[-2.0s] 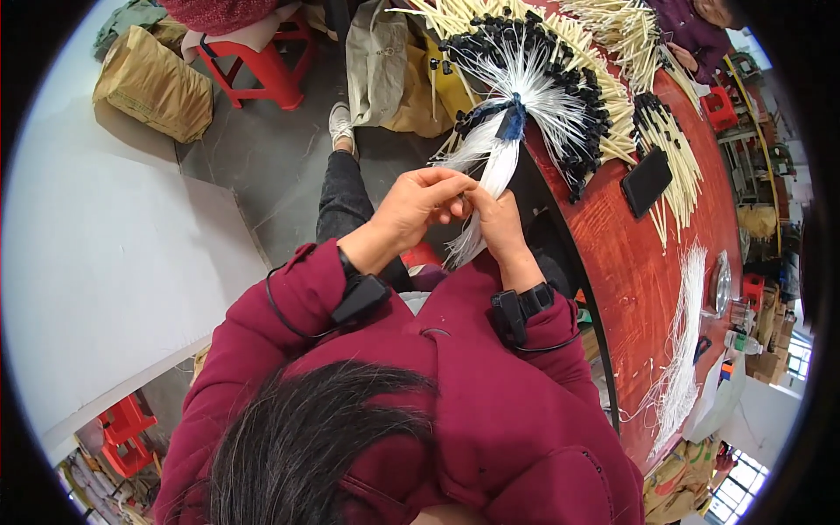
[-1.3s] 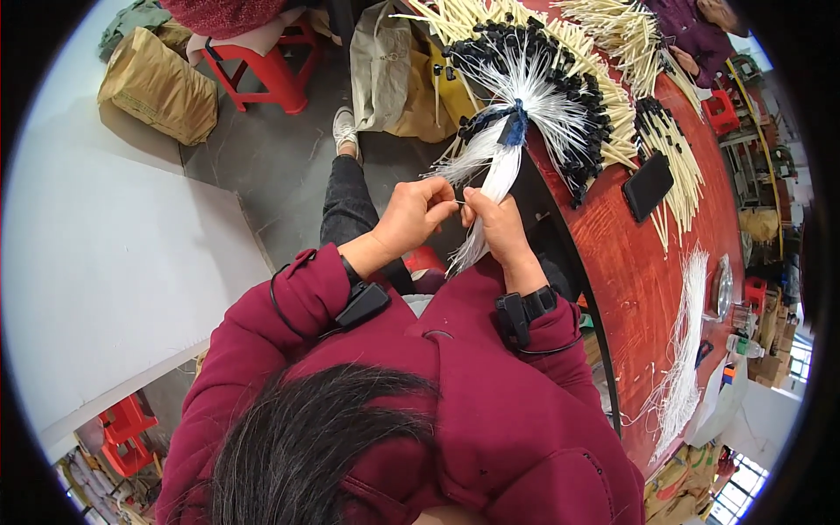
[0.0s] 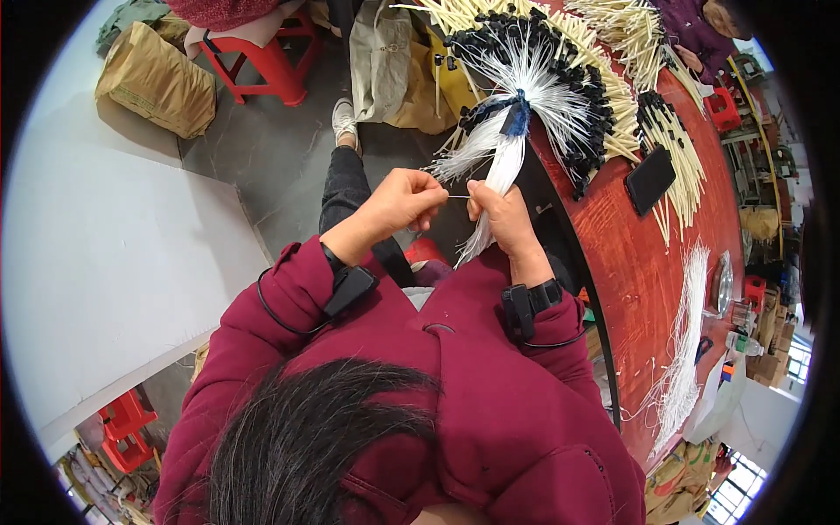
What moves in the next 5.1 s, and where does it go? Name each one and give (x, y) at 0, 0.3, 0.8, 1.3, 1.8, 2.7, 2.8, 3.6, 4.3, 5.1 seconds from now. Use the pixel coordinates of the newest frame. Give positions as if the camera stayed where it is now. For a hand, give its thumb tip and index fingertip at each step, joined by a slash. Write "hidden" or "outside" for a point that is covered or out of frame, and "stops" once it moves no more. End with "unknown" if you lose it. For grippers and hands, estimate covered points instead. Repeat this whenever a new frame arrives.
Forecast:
left hand: (444, 195)/(440, 201) (431, 183)/(434, 193) (438, 201)/(435, 209) (406, 179)/(402, 180) (440, 210)/(436, 217) (453, 200)/(454, 191) (453, 200)/(454, 191) (459, 194)/(454, 197) (439, 175)/(439, 186) (433, 179)/(437, 189)

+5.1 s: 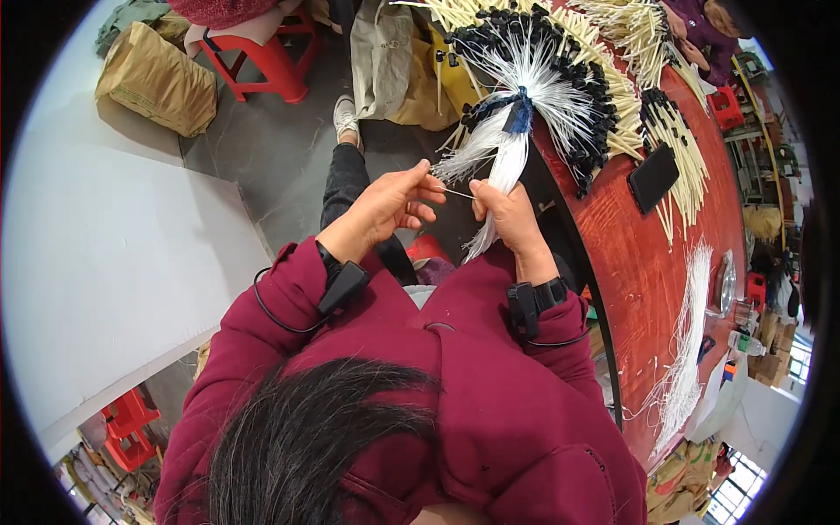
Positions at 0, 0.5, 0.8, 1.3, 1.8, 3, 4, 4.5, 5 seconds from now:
left hand: (435, 177)/(439, 187) (436, 181)/(437, 193) (449, 195)/(444, 204) (437, 200)/(433, 214) (455, 213)/(450, 214) (441, 177)/(444, 184) (429, 203)/(426, 198) (427, 191)/(425, 193) (409, 170)/(403, 172)
right hand: (475, 183)/(481, 207) (475, 184)/(483, 209) (474, 185)/(485, 208) (475, 184)/(482, 201) (474, 177)/(458, 182) (471, 175)/(468, 196) (470, 181)/(473, 203) (472, 181)/(477, 205) (473, 183)/(479, 206)

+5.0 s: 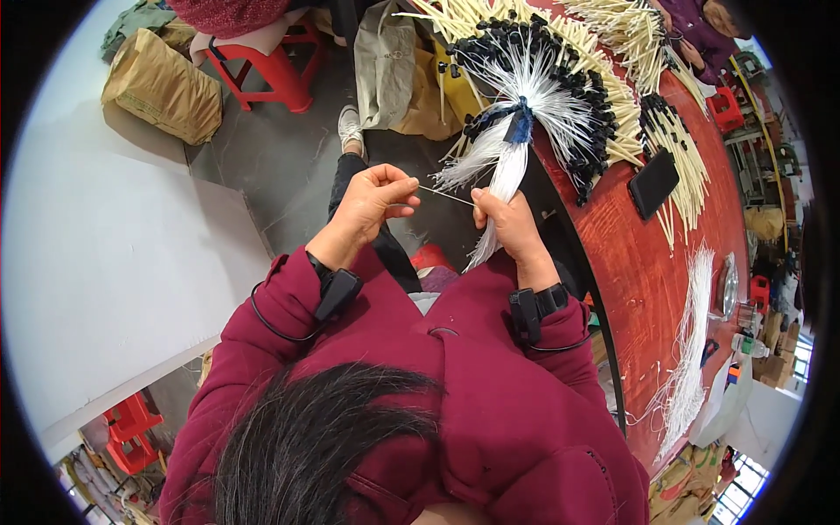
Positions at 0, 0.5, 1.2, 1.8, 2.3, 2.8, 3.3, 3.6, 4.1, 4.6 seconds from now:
left hand: (414, 180)/(409, 182) (417, 182)/(415, 190) (401, 176)/(403, 187) (403, 191)/(403, 201) (401, 181)/(403, 193) (398, 173)/(408, 184) (376, 159)/(376, 168) (468, 232)/(465, 229) (445, 211)/(446, 217) (470, 180)/(474, 187)
right hand: (477, 193)/(482, 215) (478, 192)/(486, 216) (481, 196)/(490, 217) (481, 196)/(491, 217) (480, 195)/(489, 213) (485, 193)/(491, 210) (484, 187)/(479, 204) (483, 184)/(465, 194) (480, 184)/(467, 196) (479, 182)/(471, 200)

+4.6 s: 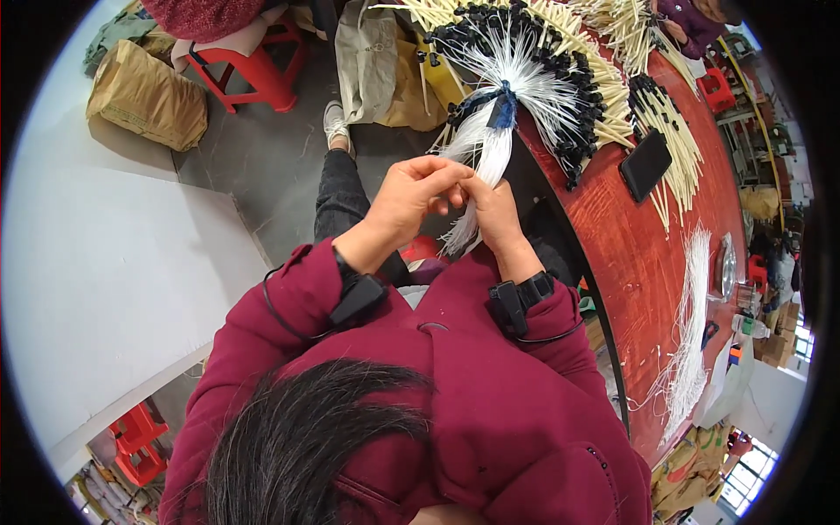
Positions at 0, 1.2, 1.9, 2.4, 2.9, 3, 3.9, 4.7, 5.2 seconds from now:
left hand: (455, 170)/(460, 176) (453, 197)/(447, 200) (432, 179)/(429, 187) (424, 173)/(434, 182) (431, 193)/(427, 198) (427, 191)/(426, 200) (425, 190)/(422, 199) (433, 205)/(429, 202) (439, 203)/(440, 212)
right hand: (465, 171)/(458, 190) (462, 178)/(464, 200) (463, 179)/(468, 202) (463, 182)/(470, 204) (463, 183)/(472, 206) (462, 184)/(471, 206) (463, 187)/(473, 206) (460, 176)/(444, 183) (461, 176)/(447, 184)

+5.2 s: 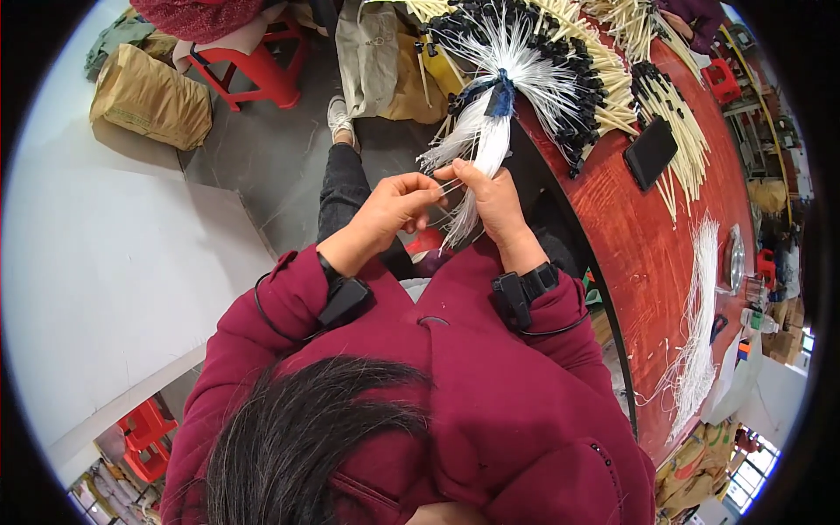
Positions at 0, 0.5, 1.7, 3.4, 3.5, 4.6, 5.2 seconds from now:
left hand: (438, 193)/(440, 202) (407, 210)/(410, 214) (439, 172)/(438, 174) (412, 167)/(413, 180) (412, 167)/(413, 180) (406, 169)/(400, 176) (403, 155)/(408, 164)
right hand: (461, 165)/(446, 174) (461, 163)/(452, 182) (462, 168)/(458, 187) (465, 175)/(471, 194) (465, 174)/(471, 194) (456, 173)/(464, 190) (466, 173)/(471, 189)

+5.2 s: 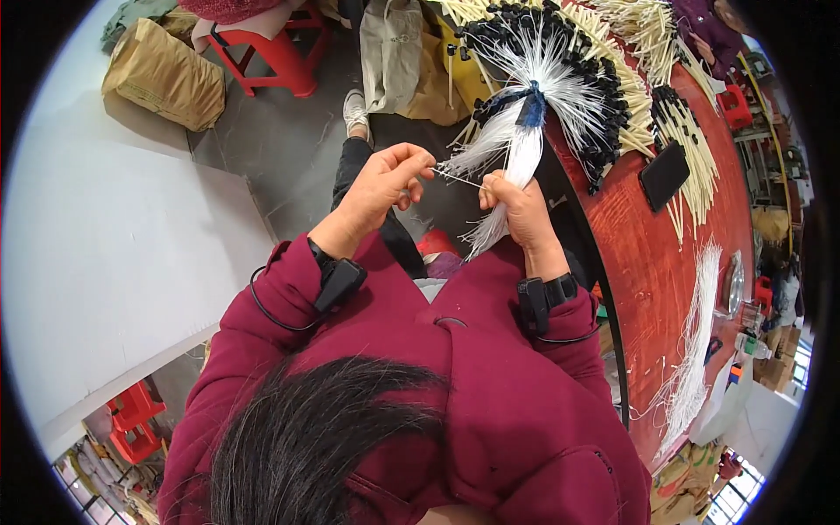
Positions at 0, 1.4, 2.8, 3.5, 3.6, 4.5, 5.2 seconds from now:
left hand: (428, 155)/(432, 164) (475, 212)/(472, 214) (457, 191)/(454, 187) (465, 172)/(459, 176) (459, 171)/(453, 173) (444, 172)/(443, 181) (435, 165)/(447, 176)
right hand: (489, 178)/(492, 196) (495, 165)/(471, 172) (485, 175)/(481, 195) (486, 174)/(487, 198) (487, 175)/(489, 200) stops

